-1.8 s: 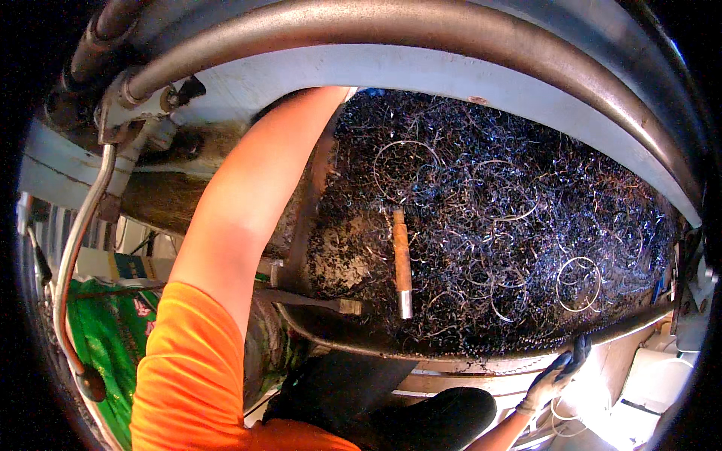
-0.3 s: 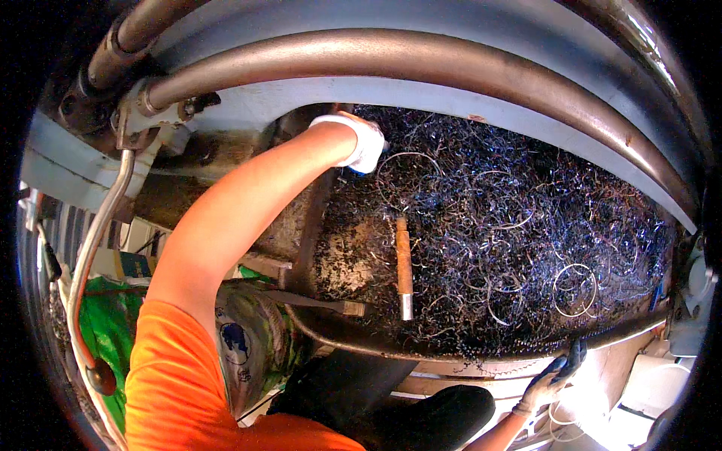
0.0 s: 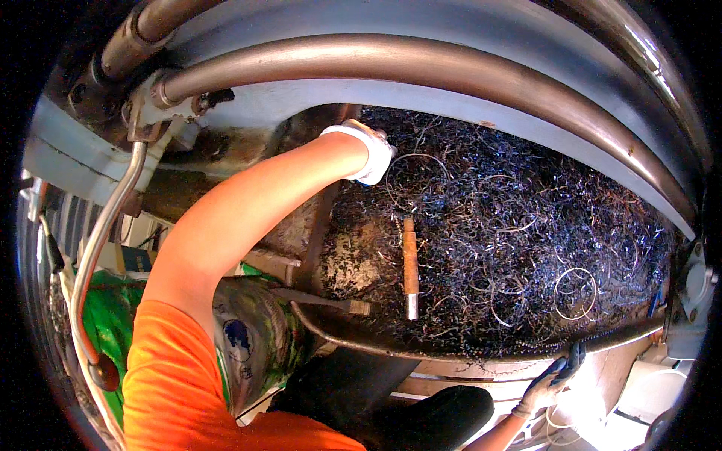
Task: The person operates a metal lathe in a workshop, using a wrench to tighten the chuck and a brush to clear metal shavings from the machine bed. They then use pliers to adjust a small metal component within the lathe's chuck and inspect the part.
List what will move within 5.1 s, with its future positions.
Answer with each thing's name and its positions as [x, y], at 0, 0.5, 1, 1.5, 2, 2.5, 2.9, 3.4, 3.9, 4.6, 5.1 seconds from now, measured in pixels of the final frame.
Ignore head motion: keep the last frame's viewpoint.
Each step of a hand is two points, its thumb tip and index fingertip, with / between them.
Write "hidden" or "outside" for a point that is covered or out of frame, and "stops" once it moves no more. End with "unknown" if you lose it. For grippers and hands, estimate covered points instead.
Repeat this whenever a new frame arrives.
left hand: [369, 164]/[374, 147] [363, 155]/[379, 144] [441, 96]/[437, 95] [511, 140]/[484, 106] [515, 159]/[488, 127] [480, 121]/[459, 99] [491, 146]/[482, 134] [493, 155]/[477, 147] [503, 158]/[476, 146] [471, 146]/[448, 126] [434, 293]/[434, 231]

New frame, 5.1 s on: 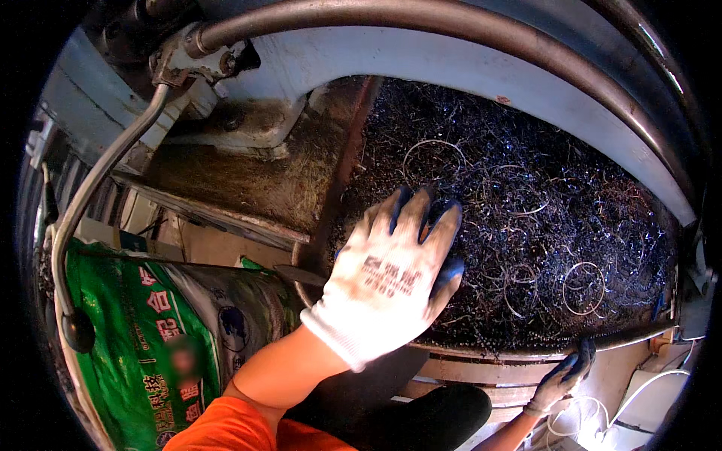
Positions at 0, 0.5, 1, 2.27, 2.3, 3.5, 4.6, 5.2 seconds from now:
left hand: [451, 273]/[453, 205] [423, 305]/[426, 228] [401, 308]/[397, 256] [406, 310]/[400, 257] [406, 311]/[400, 257] [407, 292]/[407, 265] unknown
right hand: [577, 357]/[588, 345] [578, 358]/[589, 348] [582, 359]/[591, 349] [582, 358]/[589, 348] [583, 358]/[590, 348] [574, 339]/[578, 338] unknown

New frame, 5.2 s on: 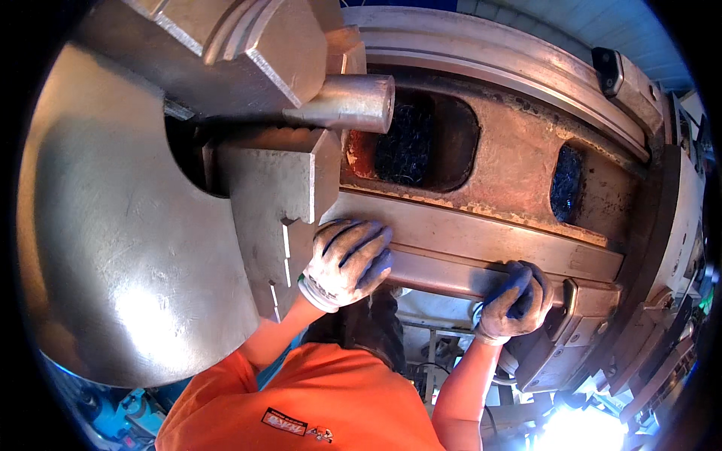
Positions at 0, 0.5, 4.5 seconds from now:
left hand: [388, 265]/[388, 236] [386, 267]/[387, 237] [383, 159]/[371, 145]
right hand: [521, 274]/[519, 270] [521, 276]/[520, 270] [518, 279]/[552, 253]

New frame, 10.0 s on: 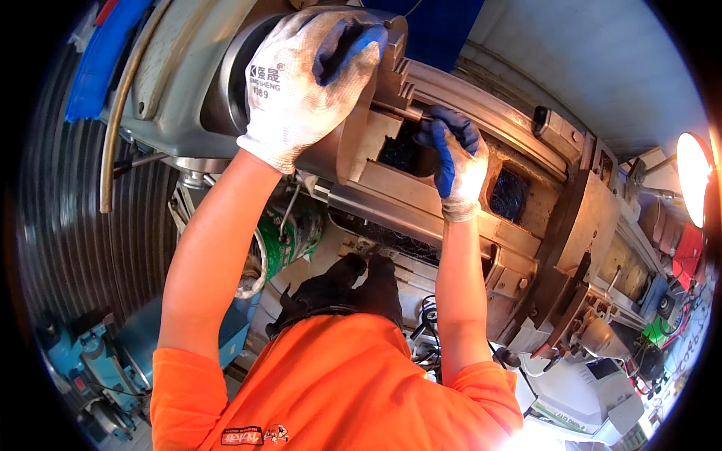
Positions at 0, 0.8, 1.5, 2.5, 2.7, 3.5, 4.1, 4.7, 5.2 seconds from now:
red-handled pliers: [546, 349] [546, 349] [546, 349] [546, 349] [546, 349] [546, 349] [546, 349] [546, 349] [550, 328]
left hand: [367, 47]/[361, 22] [371, 45]/[367, 19] [372, 46]/[364, 19] [370, 48]/[362, 17] [374, 46]/[366, 17] [377, 45]/[367, 16] [344, 39]/[320, 13] [346, 17]/outside [357, 31]/[337, 5]
right hand: [440, 123]/[437, 111] [435, 122]/[435, 122] [436, 108]/[426, 129] [443, 115]/[435, 124] [439, 117]/[438, 119] [431, 127]/[438, 118] [437, 110]/[419, 137] [521, 332]/[509, 314] [537, 329]/[543, 326]

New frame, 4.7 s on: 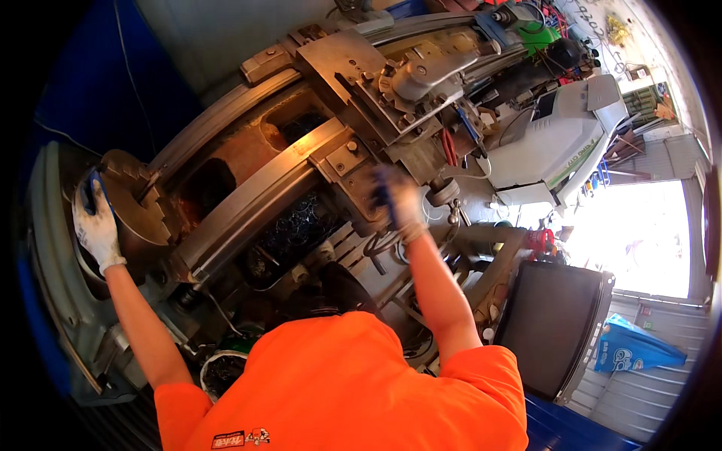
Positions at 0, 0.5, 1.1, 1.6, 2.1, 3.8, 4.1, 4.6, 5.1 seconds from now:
red-handled pliers: [448, 144] [455, 144] [466, 186] [215, 175] [205, 178] [185, 187] [204, 183] [195, 186] [178, 191]
small metal pin: hidden hidden hidden hidden hidden hidden [198, 161] [189, 163] [174, 166]
left hand: [95, 180]/[85, 179] [100, 179]/[88, 180] [110, 173]/[96, 172] stops
right hand: [386, 167]/[373, 173] [449, 157]/[450, 150] [474, 218]/[457, 190] [242, 208]/[227, 189] [229, 207]/[214, 190] [211, 219]/[205, 216] [227, 210]/[214, 201] [221, 215]/[209, 208] [206, 216]/[200, 215]

